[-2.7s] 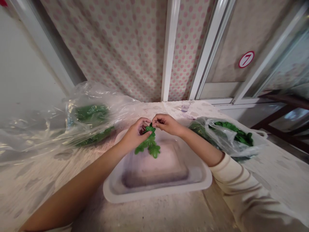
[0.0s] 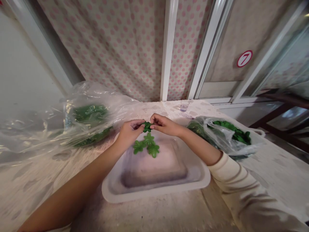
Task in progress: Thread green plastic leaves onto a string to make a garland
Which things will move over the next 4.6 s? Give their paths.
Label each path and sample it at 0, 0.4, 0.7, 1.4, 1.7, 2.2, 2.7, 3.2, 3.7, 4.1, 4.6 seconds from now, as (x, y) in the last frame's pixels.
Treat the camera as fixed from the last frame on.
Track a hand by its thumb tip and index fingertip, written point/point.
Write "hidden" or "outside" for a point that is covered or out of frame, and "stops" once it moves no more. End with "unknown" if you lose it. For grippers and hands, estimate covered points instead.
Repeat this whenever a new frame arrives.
left hand: (146, 126)/(146, 122) (148, 128)/(148, 123) (150, 129)/(150, 128) (150, 129)/(148, 130) (150, 129)/(147, 131) (150, 128)/(147, 131) (150, 128)/(147, 130) (147, 124)/(145, 127) (148, 127)/(145, 129) (146, 123)/(144, 127) (144, 120)/(141, 124)
right hand: (151, 127)/(153, 125) (151, 127)/(150, 127) (151, 128)/(152, 129) (152, 122)/(155, 123) (153, 126)/(154, 125) (152, 129)/(152, 129) (153, 127)/(152, 127) (153, 126)/(153, 126) (153, 126)/(153, 124) (153, 126)/(153, 126) (154, 132)/(153, 132)

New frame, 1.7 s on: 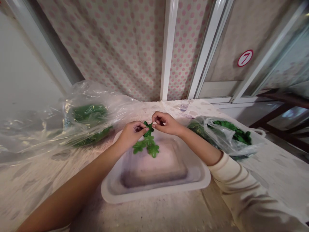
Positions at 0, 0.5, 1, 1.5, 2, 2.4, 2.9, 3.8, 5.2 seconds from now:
stack of green plastic leaves: (149, 128) (148, 128) (148, 128) (147, 126) (147, 127) (146, 125) (144, 123) (142, 121) (141, 119)
left hand: (150, 128)/(147, 130) (150, 128)/(147, 130) (150, 128)/(147, 130) (146, 124)/(145, 127) (148, 126)/(145, 129) (146, 122)/(143, 127) (143, 120)/(141, 124) (141, 118)/(140, 122) (139, 116)/(138, 120)
right hand: (153, 126)/(154, 124) (152, 129)/(151, 128) (153, 127)/(151, 126) (153, 126)/(153, 125) (153, 126)/(153, 124) (153, 126)/(153, 126) (154, 132)/(152, 132) (155, 138)/(158, 139) (150, 133)/(157, 135)

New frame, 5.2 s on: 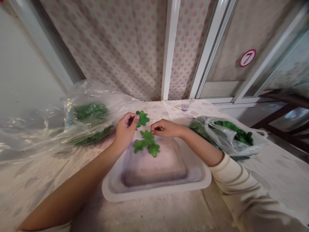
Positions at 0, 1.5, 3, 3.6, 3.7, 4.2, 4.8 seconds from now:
stack of green plastic leaves: (142, 119) (146, 124) (137, 116) (144, 120) stops
green plastic leaf: (147, 136) (146, 146) stops
green plastic leaf: hidden hidden (148, 129) (151, 139) stops
left hand: (139, 116)/(139, 120) (141, 117)/(145, 123) (137, 118)/(135, 113) (145, 123)/(140, 114) stops
right hand: (151, 132)/(157, 135) (153, 127)/(154, 126) (156, 132)/(154, 132) (155, 123)/(146, 112) (155, 124)/(145, 112) (154, 123)/(145, 114) (155, 123)/(145, 116)

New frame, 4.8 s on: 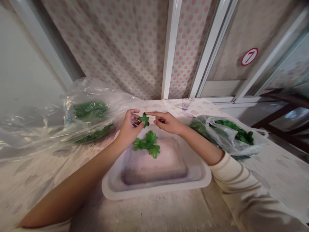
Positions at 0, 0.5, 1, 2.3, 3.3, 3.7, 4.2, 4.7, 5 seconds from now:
stack of green plastic leaves: (144, 120) (146, 123) (150, 126) (150, 131) (149, 130) (149, 130) (147, 128) stops
left hand: (145, 122)/(139, 113) (148, 125)/(142, 114) (151, 130)/(149, 119) (151, 128)/(150, 128) (151, 126)/(148, 128) (151, 126)/(148, 128) (145, 121)/(149, 124) (143, 119)/(147, 121) (142, 119)/(146, 121)
right hand: (155, 122)/(146, 115) (154, 124)/(148, 118) (153, 123)/(153, 122) (152, 127)/(152, 127) (154, 127)/(154, 125) (154, 127)/(154, 127) stops

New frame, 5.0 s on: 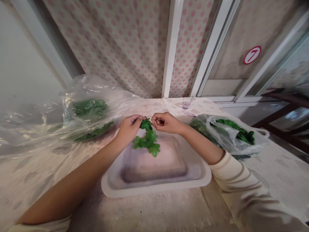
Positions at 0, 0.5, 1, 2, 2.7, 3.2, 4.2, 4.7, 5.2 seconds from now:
stack of green plastic leaves: (146, 124) (146, 122) (145, 120) (142, 117) (142, 115) (142, 114) (142, 114) (142, 114) (143, 116)
green plastic leaf: hidden hidden hidden (147, 123) (148, 124) (148, 125) (148, 127) (152, 135) (154, 166)
left hand: (142, 117)/(146, 119) (144, 119)/(145, 118) (142, 117)/(143, 115) (140, 116)/(140, 113) (140, 114)/(139, 111) (139, 113)/(138, 111) (139, 114)/(138, 111) (138, 114)/(138, 111) (140, 115)/(140, 113)
right hand: (155, 126)/(154, 126) (155, 126)/(155, 125) (156, 127)/(155, 126) (156, 129)/(155, 128) (157, 131)/(155, 129) (157, 131)/(155, 130) (157, 133)/(155, 132) (160, 133)/(161, 133) (156, 127)/(161, 128)

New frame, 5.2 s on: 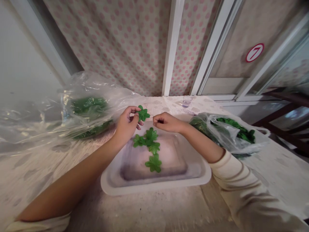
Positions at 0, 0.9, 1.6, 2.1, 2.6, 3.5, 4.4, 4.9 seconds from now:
stack of green plastic leaves: (143, 114) (149, 123) (149, 126) (148, 123) (148, 123) (147, 122) (145, 118) (143, 114)
left hand: (140, 113)/(140, 111) (148, 123)/(149, 119) (151, 123)/(149, 123) (151, 128)/(150, 120) (151, 128)/(150, 121) (150, 126)/(149, 120) (145, 117)/(145, 113) (143, 117)/(141, 109)
right hand: (156, 125)/(161, 126) (153, 121)/(153, 121) (152, 122)/(153, 123) (153, 122)/(154, 122) (153, 122)/(155, 122) (154, 122)/(155, 122) (153, 125)/(153, 125) (153, 127)/(153, 128)

